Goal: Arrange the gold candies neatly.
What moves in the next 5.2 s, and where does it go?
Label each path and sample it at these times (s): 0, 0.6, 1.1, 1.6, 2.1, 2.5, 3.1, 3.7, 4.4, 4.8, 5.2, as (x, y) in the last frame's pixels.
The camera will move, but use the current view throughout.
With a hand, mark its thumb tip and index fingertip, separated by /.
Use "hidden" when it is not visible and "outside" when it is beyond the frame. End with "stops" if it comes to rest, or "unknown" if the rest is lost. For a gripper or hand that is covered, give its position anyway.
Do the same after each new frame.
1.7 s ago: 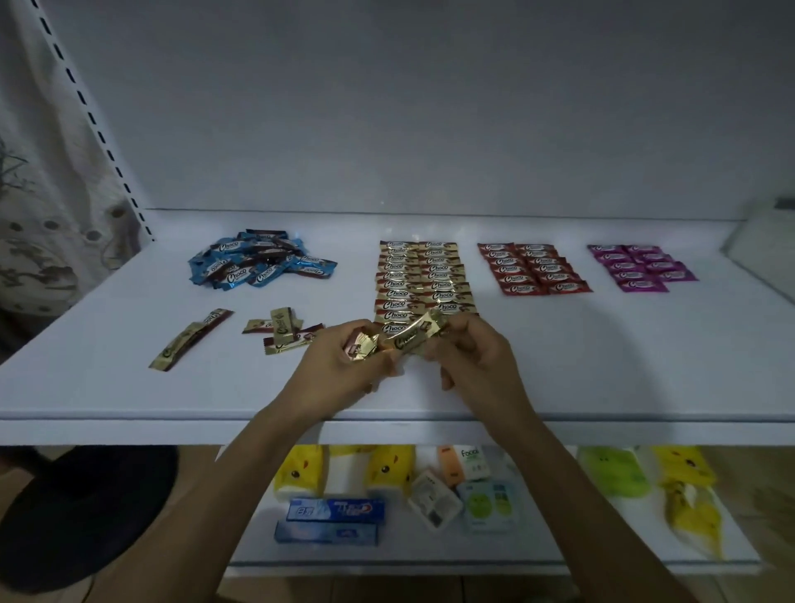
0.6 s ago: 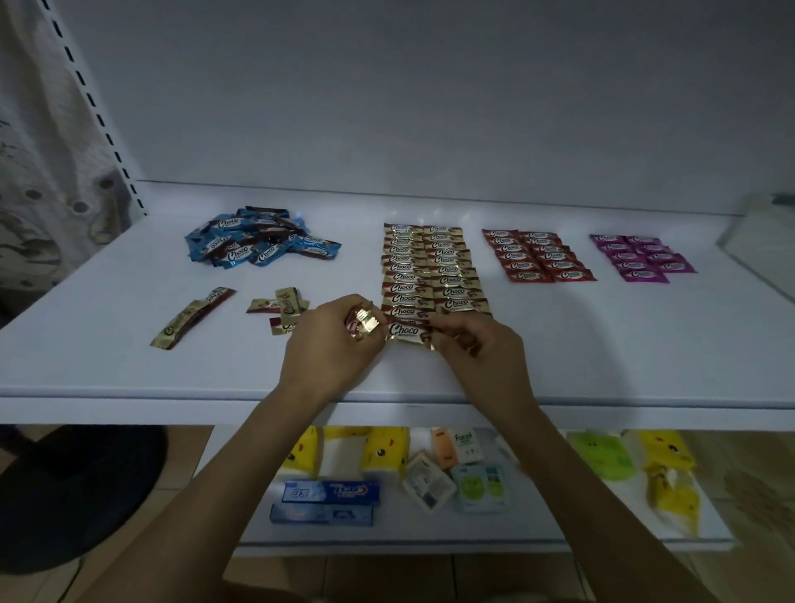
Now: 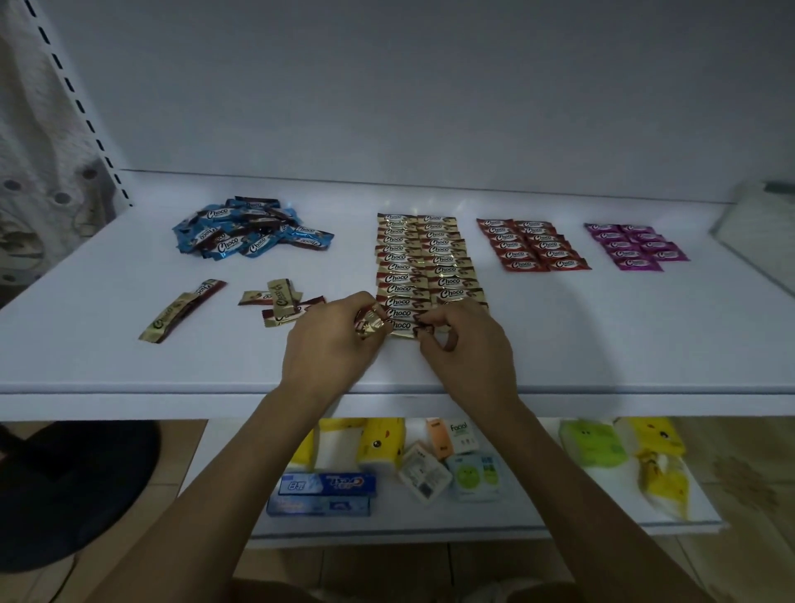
gold Choco candy bar: hidden hidden (399, 344) (480, 333) (461, 337) (463, 337) (468, 322) stops
bunch of gold candy bars: (369, 323) (322, 315) (359, 329) (401, 319) (398, 320) (419, 336) (404, 331) (348, 318) (357, 325) (358, 325) (357, 318)
left hand: (391, 319)/(383, 311) (318, 258)/(337, 282) (341, 257)/(368, 271) (433, 325)/(439, 318) (414, 319)/(410, 310) (428, 335)/(430, 316) (448, 344)/(443, 289) (382, 323)/(381, 331) (371, 328)/(381, 314) (379, 328)/(381, 318) (371, 315)/(374, 305)
right hand: (420, 330)/(422, 318) (417, 321)/(414, 303) (404, 351)/(408, 324) (498, 325)/(493, 320) (479, 319)/(481, 315) (477, 321)/(481, 316) (430, 324)/(421, 321) (434, 314)/(431, 323) (419, 342)/(438, 355) (418, 346)/(419, 325) (423, 348)/(419, 329)

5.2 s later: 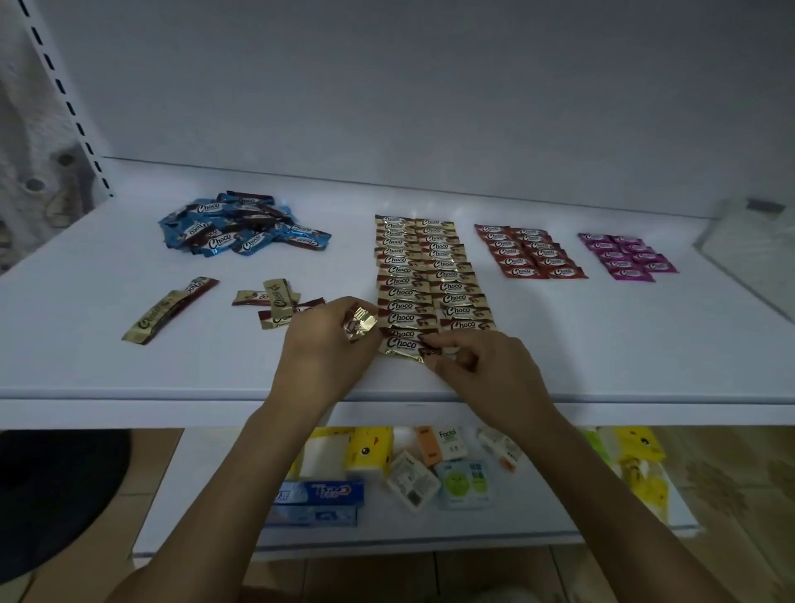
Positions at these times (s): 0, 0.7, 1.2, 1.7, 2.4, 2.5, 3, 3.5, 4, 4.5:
gold Choco candy bar: hidden hidden (396, 330) (470, 335) (468, 347) (476, 350) (496, 366) (492, 340) (483, 367) (484, 365)
bunch of gold candy bars: (360, 322) (365, 338) (382, 340) (411, 349) (457, 362) (454, 355) (422, 359) (428, 345) (416, 331) (428, 362)
left hand: (375, 320)/(378, 309) (379, 326)/(381, 294) (372, 278)/(398, 266) (462, 287)/(493, 309) (466, 291)/(475, 310) (455, 286)/(470, 296) (465, 349)/(479, 347) (493, 357)/(481, 347) (474, 342)/(468, 338) (465, 358)/(470, 358)
right hand: (428, 354)/(423, 334) (436, 354)/(421, 342) (413, 360)/(427, 355) (493, 347)/(487, 346) (491, 369)/(480, 344) (496, 376)/(487, 350) (525, 380)/(501, 356) (520, 332)/(495, 336) (486, 323)/(490, 313) (481, 373)/(476, 345)

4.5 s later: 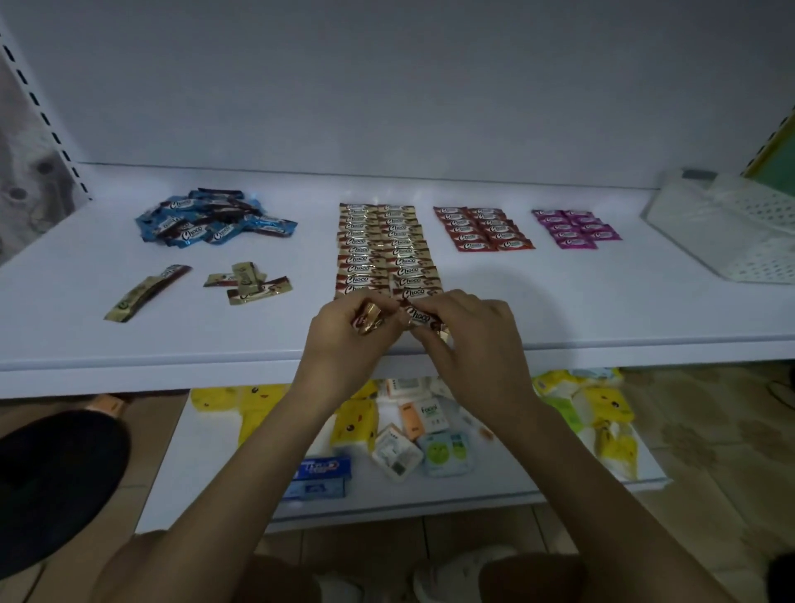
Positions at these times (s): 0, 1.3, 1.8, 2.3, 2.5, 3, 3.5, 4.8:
bunch of gold candy bars: (369, 317) (313, 340) (204, 336) (184, 287) (201, 290) (199, 291) (186, 293) (253, 219)
small pile of gold candy bars: (248, 282) (248, 282) (248, 282) (222, 283) (226, 291) (238, 289) (245, 298) (270, 191)
left hand: (402, 313)/(403, 310) (315, 293)/(335, 275) (160, 283)/(188, 265) (176, 280)/(184, 266) (202, 290)/(204, 259) (202, 293)/(203, 283) (191, 287)/(203, 287) (249, 195)/(268, 200)
right hand: (416, 325)/(414, 303) (357, 332)/(352, 318) (271, 308)/(258, 308) (206, 293)/(223, 261) (215, 291)/(221, 274) (219, 288)/(226, 274) (230, 295)/(236, 293) (250, 180)/(252, 187)

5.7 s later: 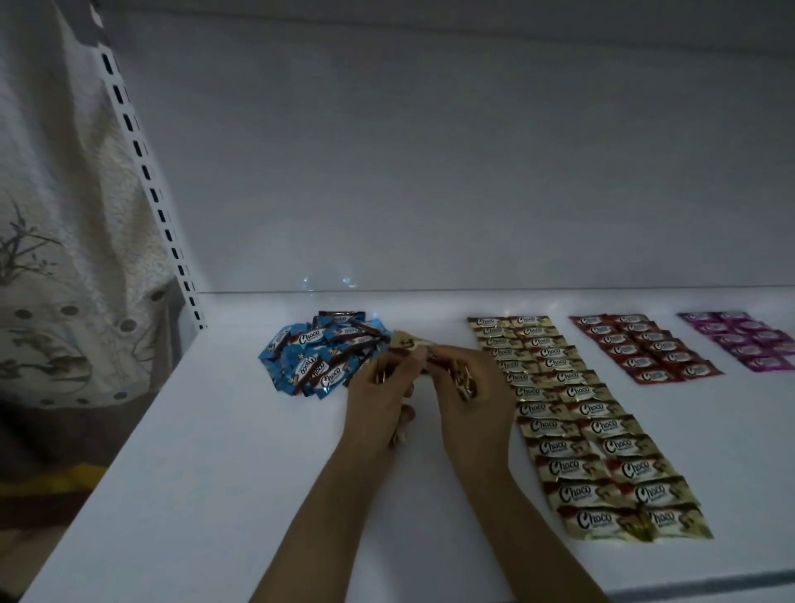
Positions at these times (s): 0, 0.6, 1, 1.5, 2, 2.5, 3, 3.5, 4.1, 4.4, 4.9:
bunch of gold candy bars: (393, 379) (373, 398) (380, 399) (382, 388) (385, 394) (399, 411) (409, 411) (391, 396) (381, 402) (384, 403) (390, 403)
small pile of gold candy bars: (457, 373) (449, 362) (438, 393) (423, 406) (424, 393) (455, 384) (468, 379) hidden hidden hidden hidden
gold Choco candy bar: hidden hidden hidden hidden hidden hidden hidden (453, 391) (422, 437) (447, 419) (418, 352)
left hand: (423, 350)/(424, 361) (382, 357)/(381, 331) (389, 385)/(385, 341) (391, 384)/(386, 327) (395, 370)/(393, 336) (407, 381)/(415, 341) (442, 374)/(441, 382) (393, 356)/(402, 362) (379, 351)/(396, 358) (381, 354)/(397, 359) (389, 351)/(408, 361)
right hand: (438, 366)/(433, 346) (442, 362)/(446, 366) (429, 376)/(423, 374) (409, 390)/(392, 379) (406, 375)/(417, 363) (438, 360)/(440, 358) (469, 353)/(457, 361) (463, 365)/(449, 358) (440, 410)/(438, 390) (425, 425)/(456, 432) (408, 367)/(426, 350)

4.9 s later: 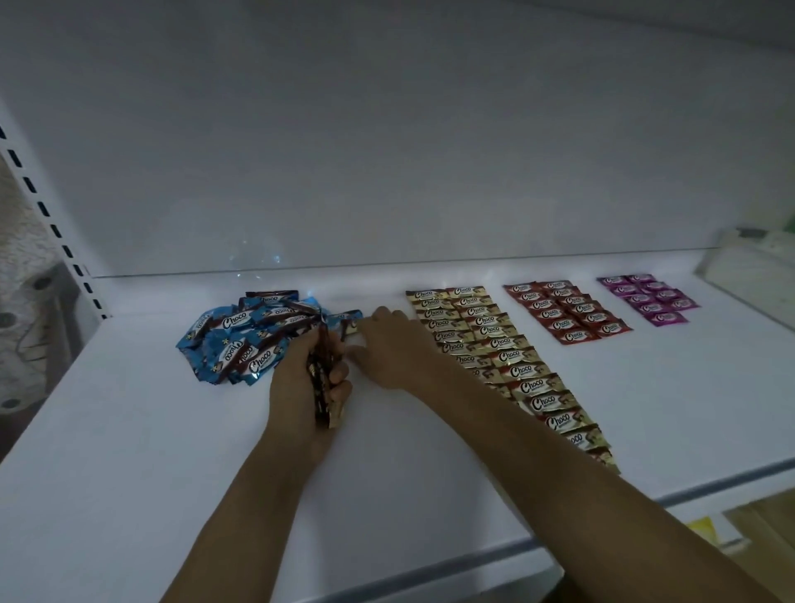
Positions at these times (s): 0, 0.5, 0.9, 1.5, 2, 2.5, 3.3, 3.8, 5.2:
bunch of gold candy bars: (323, 383) (331, 383) (323, 375) (327, 387) (326, 383) (332, 383) (321, 367) (313, 374) (327, 376)
gold Choco candy bar: (353, 328) (375, 300) stops
gold Choco candy bar: hidden hidden (359, 335) (401, 353) (379, 369) (375, 321) (371, 309) (386, 314) (386, 314)
gold Choco candy bar: hidden hidden hidden hidden hidden hidden hidden (362, 352) (380, 372)
left hand: (319, 329)/(339, 338) (336, 342)/(340, 330) (346, 345)/(328, 311) (343, 338)/(333, 319) (334, 349)/(325, 320) (336, 355)/(322, 319) (324, 341)/(309, 309) (308, 337)/(300, 319) (323, 340)/(318, 317)
right hand: (344, 344)/(364, 326) (359, 318)/(383, 300) (380, 302)/(383, 305) (402, 323)/(384, 322) (396, 359)/(383, 344) (380, 344)/(374, 318) (375, 326)/(367, 313) (362, 364)/(372, 358) (403, 395)/(389, 375)

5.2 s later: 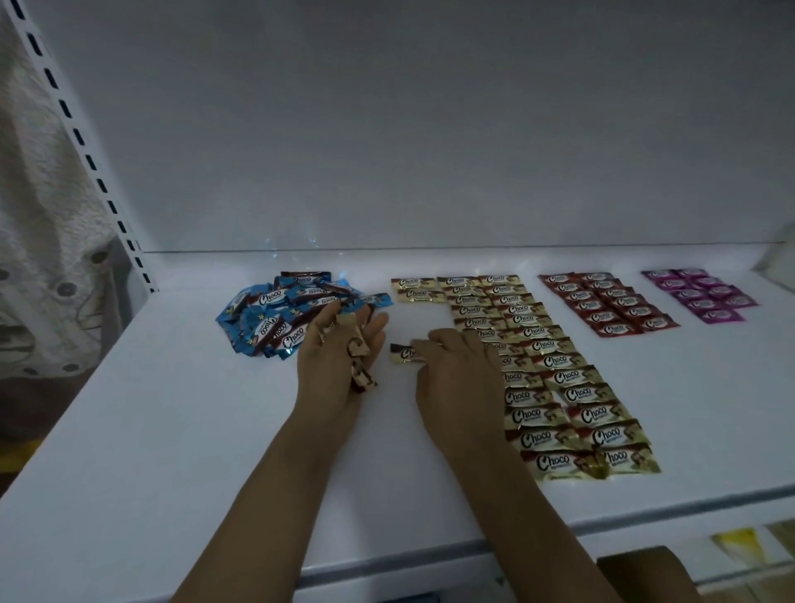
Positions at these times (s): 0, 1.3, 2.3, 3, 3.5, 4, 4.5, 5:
bunch of gold candy bars: (356, 354) (351, 353) (343, 341) (367, 392) (371, 342) (351, 336) (359, 339) (347, 333)
gold Choco candy bar: (409, 353) (421, 305) stops
gold Choco candy bar: hidden hidden (346, 329) (408, 307) (409, 331) (400, 361) (426, 313) (425, 314)
left hand: (355, 318)/(350, 296) (348, 309)/(351, 286) (342, 313)/(346, 286) (379, 309)/(387, 302) (398, 325)/(396, 327) (366, 321)/(365, 311) (377, 325)/(384, 323) (358, 328)/(375, 317)
right hand: (431, 379)/(417, 357) (386, 332)/(413, 295) (350, 364)/(360, 356) (425, 326)/(426, 314) (420, 333)/(422, 319) (409, 365)/(408, 357) (383, 334)/(415, 300) (399, 327)/(405, 318)

